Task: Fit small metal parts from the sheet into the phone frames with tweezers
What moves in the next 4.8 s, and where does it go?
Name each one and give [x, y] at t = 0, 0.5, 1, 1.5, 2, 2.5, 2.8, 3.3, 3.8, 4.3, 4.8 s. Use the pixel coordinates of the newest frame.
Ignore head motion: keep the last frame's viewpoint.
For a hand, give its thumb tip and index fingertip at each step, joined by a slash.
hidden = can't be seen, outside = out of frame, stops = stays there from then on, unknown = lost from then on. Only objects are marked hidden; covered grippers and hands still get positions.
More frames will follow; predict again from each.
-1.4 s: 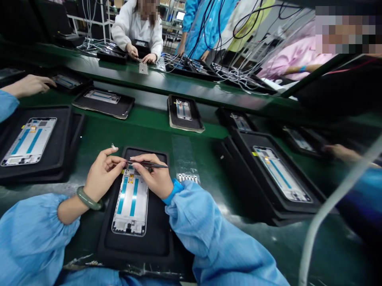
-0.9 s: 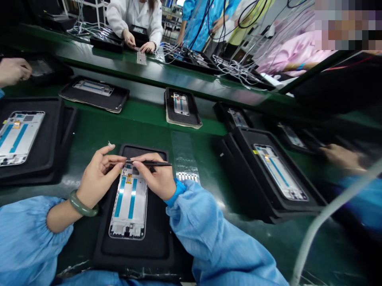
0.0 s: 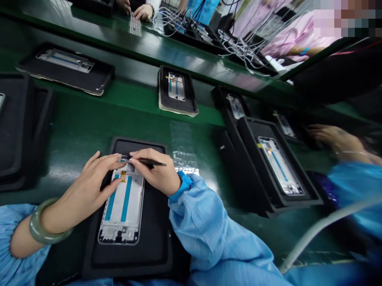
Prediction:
black tweezers: [146, 161] [149, 156] [147, 159] [150, 161] [149, 155] [152, 155] [149, 159] [149, 157] [145, 154] [149, 160] [147, 160]
left hand: [119, 181]/[123, 159] [119, 180]/[125, 163] [119, 180]/[125, 162] [119, 179]/[125, 161] [120, 180]/[125, 164] [119, 179]/[124, 163] [119, 179]/[124, 163] [119, 179]/[124, 163] [114, 174]/[116, 159] [107, 172]/[98, 148] [110, 174]/[106, 163]

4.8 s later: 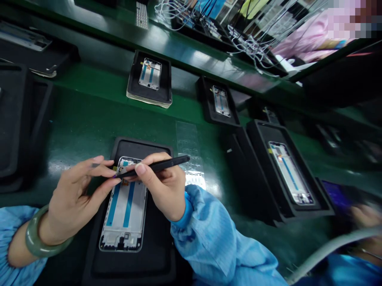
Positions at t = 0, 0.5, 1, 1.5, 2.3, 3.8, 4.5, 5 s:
black tweezers: [154, 167] [167, 157] [171, 154] [173, 151] [162, 169] [174, 179] [167, 183] [164, 146]
small metal part: hidden hidden hidden [130, 153] hidden [96, 141] [82, 147] hidden
left hand: [112, 178]/[109, 167] [111, 172]/[110, 146] [122, 175]/[132, 157] [119, 173]/[132, 153] [113, 181]/[108, 164] [121, 175]/[106, 140] [110, 172]/[90, 145] [128, 181]/[129, 148]
right hand: [135, 164]/[141, 165] [151, 151]/[153, 154] [153, 149]/[155, 150] [157, 146]/[158, 147] [142, 171]/[143, 167] [148, 178]/[154, 173] [137, 180]/[145, 175] [146, 146]/[148, 144]

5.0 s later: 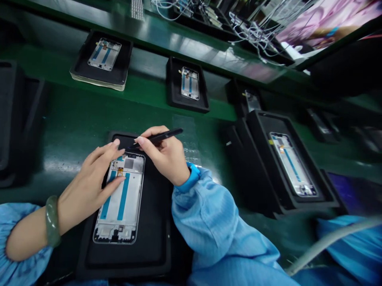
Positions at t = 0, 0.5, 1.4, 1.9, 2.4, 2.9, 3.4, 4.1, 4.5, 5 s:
black tweezers: [156, 138] [148, 146] [158, 136] [140, 137] [149, 148] [143, 149] [162, 133] [137, 147] [148, 144] [145, 153]
small metal part: hidden hidden hidden [89, 129] [89, 129] [87, 134] [95, 133] hidden hidden hidden
left hand: [122, 175]/[121, 141] [121, 176]/[116, 141] [109, 166]/[102, 133] [106, 158]/[94, 127] [100, 148]/[99, 132] [98, 152]/[97, 134] [111, 163]/[101, 133] [117, 171]/[122, 148] [116, 171]/[121, 149] [116, 173]/[119, 156]
right hand: [138, 138]/[141, 137] [130, 148]/[131, 148] [135, 138]/[138, 135] [120, 141]/[123, 141] [120, 155]/[124, 147] [120, 151]/[125, 147] [133, 137]/[138, 136] [125, 149]/[124, 150] [130, 148]/[131, 146] [127, 152]/[128, 150]

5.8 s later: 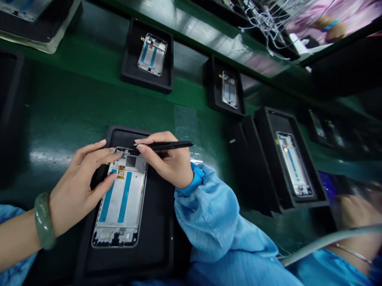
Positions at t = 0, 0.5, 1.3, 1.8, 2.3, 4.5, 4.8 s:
black tweezers: [162, 146] [149, 157] [156, 145] [155, 146] [154, 151] hidden hidden
white-edged black tray with phone frame: [31, 17] [31, 17] [31, 17] [31, 17] hidden outside outside
black tray with phone frame: [149, 56] [149, 56] [149, 56] [149, 56] [149, 56] [99, 28] outside
left hand: [115, 173]/[120, 154] [115, 173]/[119, 154] [115, 173]/[120, 154] [115, 173]/[120, 153] [116, 173]/[119, 154] outside outside
right hand: [138, 148]/[141, 144] [132, 152]/[132, 151] [132, 149]/[135, 144] [132, 146]/[135, 144] [134, 147]/[135, 148] outside/[77, 20] outside/[91, 22]

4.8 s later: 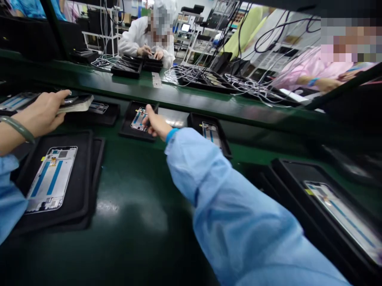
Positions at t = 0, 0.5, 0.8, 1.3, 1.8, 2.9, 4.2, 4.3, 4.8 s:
black tweezers: hidden [254, 203] [252, 240] [205, 243] [190, 191] [166, 179] [168, 182] [167, 183] [166, 187]
white-edged black tray with phone frame: [67, 103] [124, 194] [153, 241] [161, 264] stops
black tray with phone frame: [138, 121] [146, 137] stops
left hand: [71, 110]/[69, 92] [131, 250]/[164, 239] outside [166, 256]/[158, 261] [152, 225]/[143, 201] [145, 218]/[142, 193] [145, 218]/[145, 193] [144, 219]/[145, 193] [141, 233]/[149, 205]
right hand: [145, 102]/[142, 123] [237, 195]/[230, 192] [238, 239]/[231, 227] [190, 254]/[189, 231] [180, 190]/[182, 187] [153, 183]/[157, 180] [153, 185]/[155, 183] [153, 186]/[155, 183] [152, 191]/[155, 187]

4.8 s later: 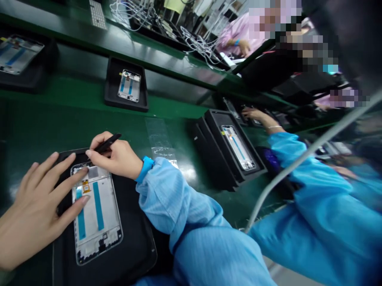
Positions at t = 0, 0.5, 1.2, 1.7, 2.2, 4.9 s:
black tweezers: [104, 146] [104, 149] [101, 149] [101, 149] [96, 150] [202, 159]
right hand: [84, 154]/[90, 150] [86, 156]/[90, 153] [82, 157]/[86, 154] [83, 156]/[87, 155] [79, 158]/[82, 155] [195, 151]/[186, 156]

